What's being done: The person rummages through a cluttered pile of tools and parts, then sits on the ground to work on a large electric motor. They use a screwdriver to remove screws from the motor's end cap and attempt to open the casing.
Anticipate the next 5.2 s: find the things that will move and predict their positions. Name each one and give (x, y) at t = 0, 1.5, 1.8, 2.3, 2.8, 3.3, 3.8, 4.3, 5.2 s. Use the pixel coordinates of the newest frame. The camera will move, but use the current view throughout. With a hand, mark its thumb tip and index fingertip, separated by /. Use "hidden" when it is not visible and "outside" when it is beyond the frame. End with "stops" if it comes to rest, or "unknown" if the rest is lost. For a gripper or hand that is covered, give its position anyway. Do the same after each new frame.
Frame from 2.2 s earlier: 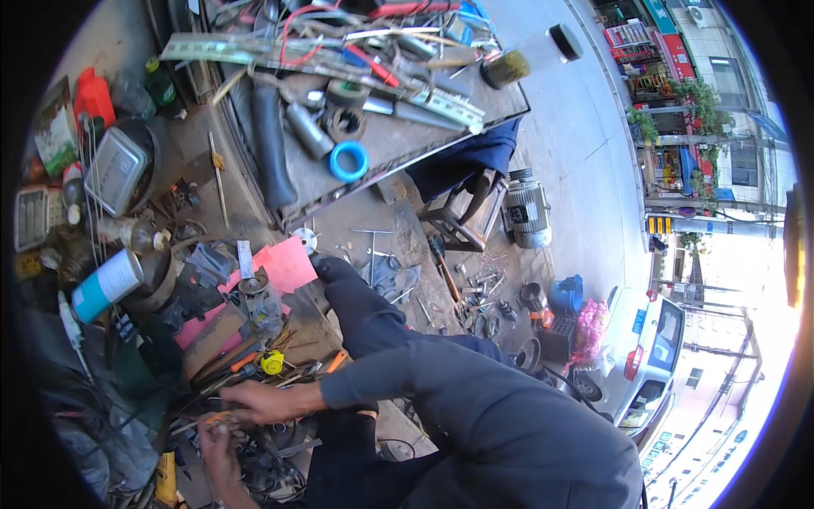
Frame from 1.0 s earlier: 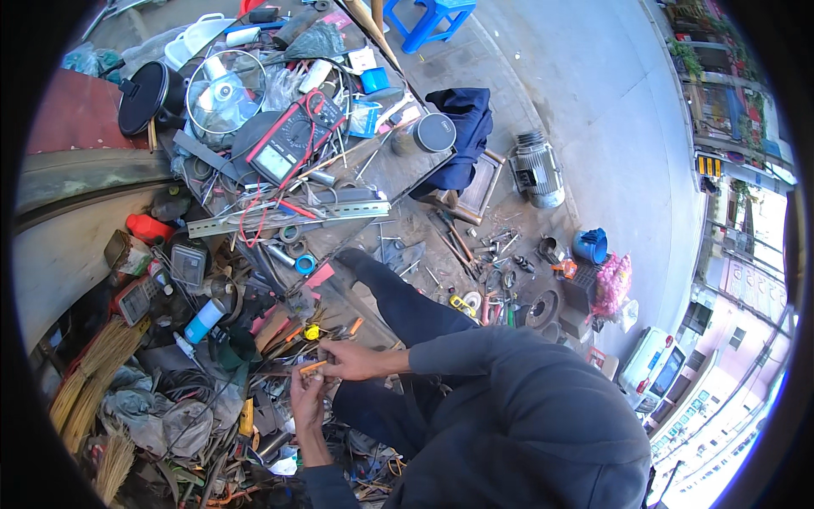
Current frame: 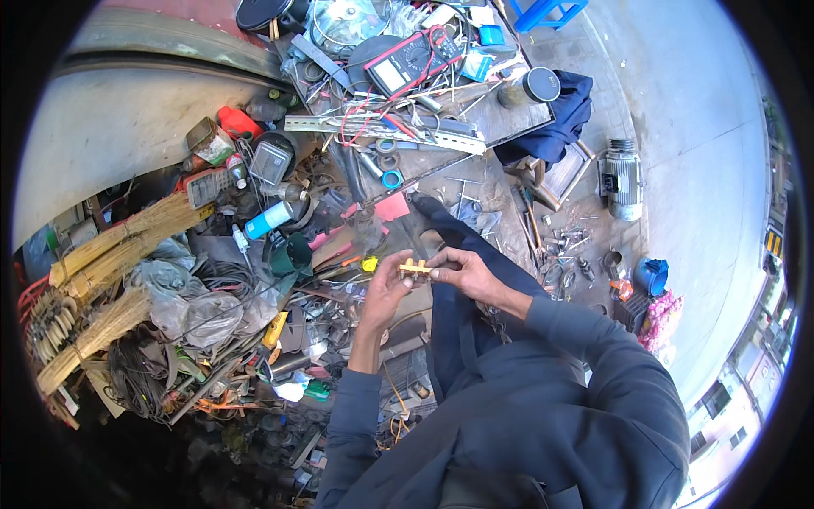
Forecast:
orange terminal block: (415, 268) (569, 285) (606, 274) (634, 245) (641, 242) (648, 220) (604, 191) (601, 183) (601, 178)
left hand: (413, 281)/(410, 254) (569, 287)/(559, 276) (602, 273)/(595, 268) (633, 241)/(626, 237) (641, 222)/(634, 219) (629, 194)/(622, 192) (598, 176)/(592, 177) (603, 178)/(599, 179) (606, 174)/(602, 173)
right hand: (432, 275)/(428, 269) (577, 294)/(572, 283) (617, 280)/(611, 273) (640, 250)/(635, 247) (644, 247)/(640, 244) (650, 227)/(646, 224) (605, 196)/(602, 195) (606, 187)/(601, 187) (600, 186)/(597, 182)

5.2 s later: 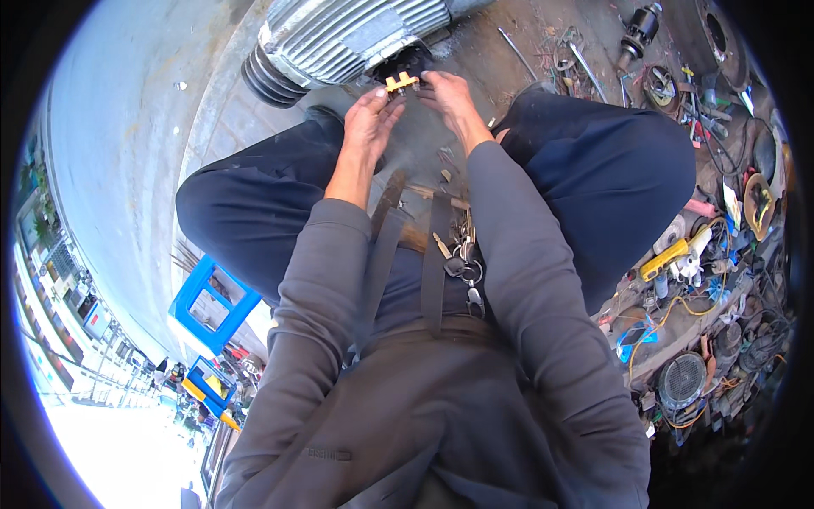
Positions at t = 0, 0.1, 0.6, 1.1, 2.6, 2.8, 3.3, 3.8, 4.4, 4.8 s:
orange terminal block: (402, 83) (407, 80) (393, 69) (388, 72) (387, 62) (390, 61) (387, 61) (387, 63) (406, 67) (412, 124)
left hand: (382, 89)/(388, 87) (384, 87)/(389, 84) (374, 75)/(379, 74) (370, 77)/(375, 77) (368, 74)/(368, 80) (368, 74)/(369, 80) (368, 74)/(370, 80) (369, 78)/(372, 83) (378, 55)/(403, 59) (394, 98)/(419, 93)
right hand: (424, 73)/(419, 75) (423, 83)/(417, 80) (419, 79)/(419, 76) (397, 64)/(402, 67) (408, 68)/(406, 61) (409, 70)/(412, 66) (400, 63)/(402, 62) (402, 64)/(402, 66) (430, 69)/(428, 66) (434, 140)/(454, 117)

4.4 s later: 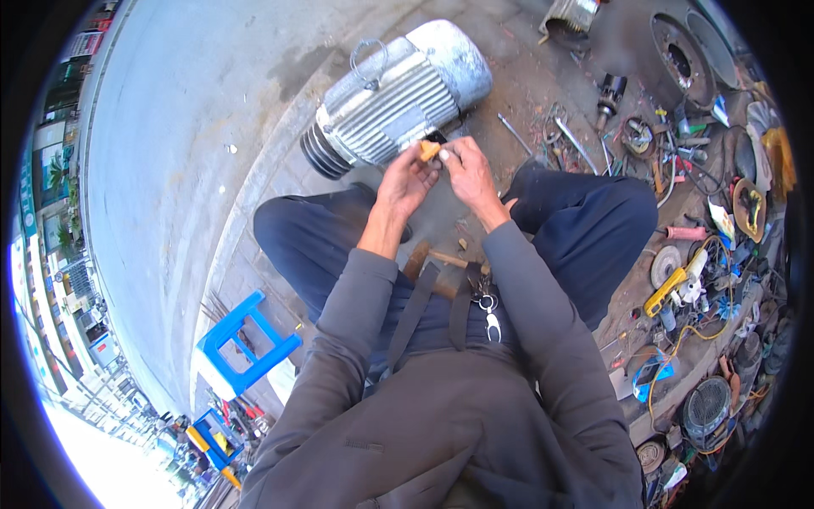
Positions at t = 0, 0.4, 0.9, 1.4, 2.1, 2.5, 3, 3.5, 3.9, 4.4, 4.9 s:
orange terminal block: (430, 150) (432, 191) (426, 196) (425, 181) (489, 124) (601, 86) (556, 105) stops
left hand: (410, 142)/(427, 145) (421, 173)/(439, 170) (421, 177)/(437, 172) (411, 165)/(428, 161) (438, 106)/(464, 105) (429, 110)/(428, 103) (355, 107)/(342, 92) (350, 105)/(336, 92) (346, 107)/(330, 91) (355, 103)/(341, 86) (369, 98)/(352, 80)
right hand: (446, 152)/(445, 150) (450, 201)/(462, 184) (443, 201)/(449, 198) (435, 188)/(446, 188) (463, 136)/(487, 106) (576, 94)/(582, 89) (557, 114)/(560, 116) (610, 177)/(613, 178) (613, 201)/(616, 199) (614, 194)/(619, 194) (658, 168)/(663, 167)

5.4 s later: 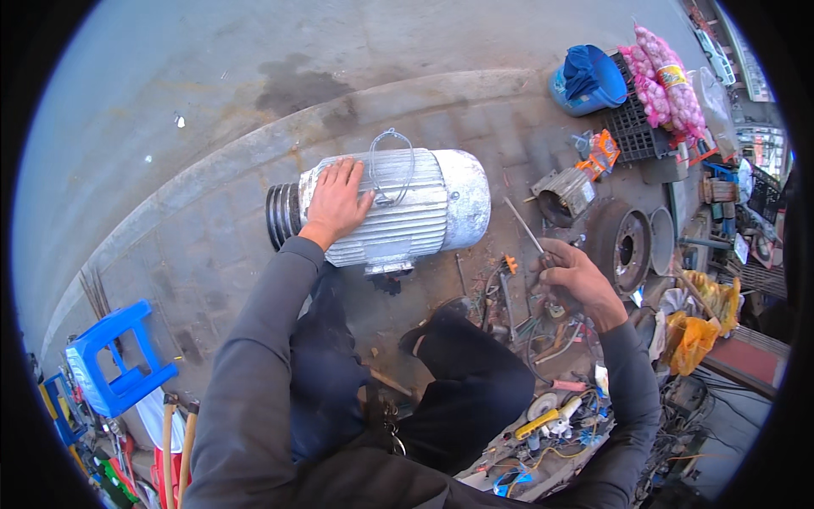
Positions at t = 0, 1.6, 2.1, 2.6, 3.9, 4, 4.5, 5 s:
screwdriver with orange-brown handle: (538, 247) (504, 198) (500, 200) (499, 199) (495, 189) (499, 189) (493, 182) (495, 183)
right hand: (542, 267)/(537, 247) (531, 214)/(530, 194) (525, 217)/(523, 197) (522, 212)/(523, 193) (507, 191)/(516, 174) (512, 199)/(517, 182) (504, 191)/(512, 177) (511, 193)/(509, 172)

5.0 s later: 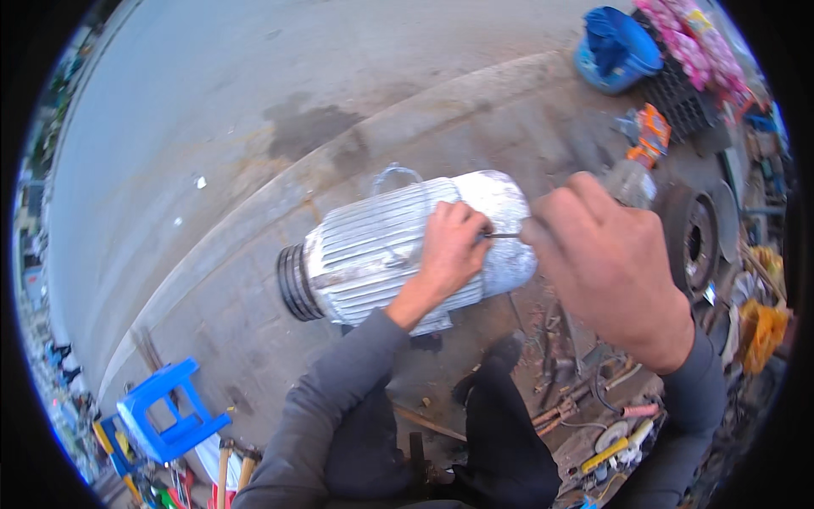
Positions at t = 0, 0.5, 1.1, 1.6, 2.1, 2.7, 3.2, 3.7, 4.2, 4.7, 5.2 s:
screwdriver with orange-brown handle: (524, 235) (470, 246) (451, 235) (462, 231) (576, 233) (571, 348) (533, 376) (531, 381) (533, 383) (558, 375) (545, 366)
left hand: (486, 243)/(486, 230) (500, 244)/(493, 229) (500, 242)/(495, 229) (502, 241)/(495, 231) (503, 241)/(497, 231) (497, 253)/(500, 241) (480, 255)/(490, 249) (528, 296)/(533, 292) (522, 325)/(535, 312) (406, 259)/(415, 228) (403, 237)/(395, 210)
right hand: (552, 246)/(543, 216) (538, 257)/(525, 225) (512, 225)/(492, 192) (534, 239)/(507, 195) (641, 222)/(635, 211) (586, 341)/(581, 331) (517, 394)/(527, 386) (506, 394)/(514, 392) (506, 391)/(516, 390) (515, 386)/(524, 383) (474, 322)/(462, 324)

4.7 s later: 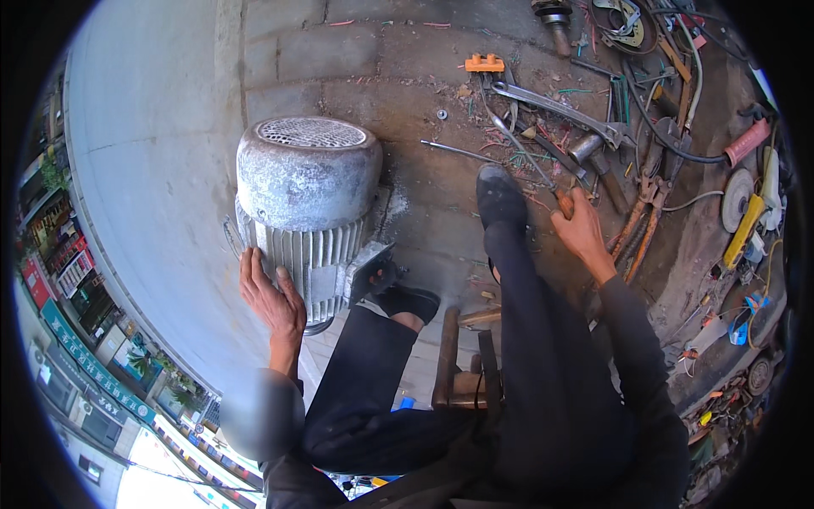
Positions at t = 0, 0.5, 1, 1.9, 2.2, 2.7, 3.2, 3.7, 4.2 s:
large silver electric motor: (307, 216) (307, 216) (317, 217) (291, 215) (262, 199) (252, 196) (245, 204) (246, 204) (268, 193)
screwdriver with orange-brown handle: (558, 196) (495, 222) stops
left hand: (277, 268)/(254, 250) (267, 254)/(249, 244) (263, 243)/(254, 241) (221, 232)/(222, 228) (191, 212)/(195, 206) (188, 206)/(194, 202) (187, 212)/(192, 207) stops
right hand: (560, 214)/(571, 201) (434, 204)/(438, 209) (403, 212)/(393, 225) (381, 211)/(372, 226) (298, 240)/(292, 253) (255, 245)/(263, 261) (276, 192)/(207, 126) (280, 195)/(217, 126) (272, 275)/(280, 229)

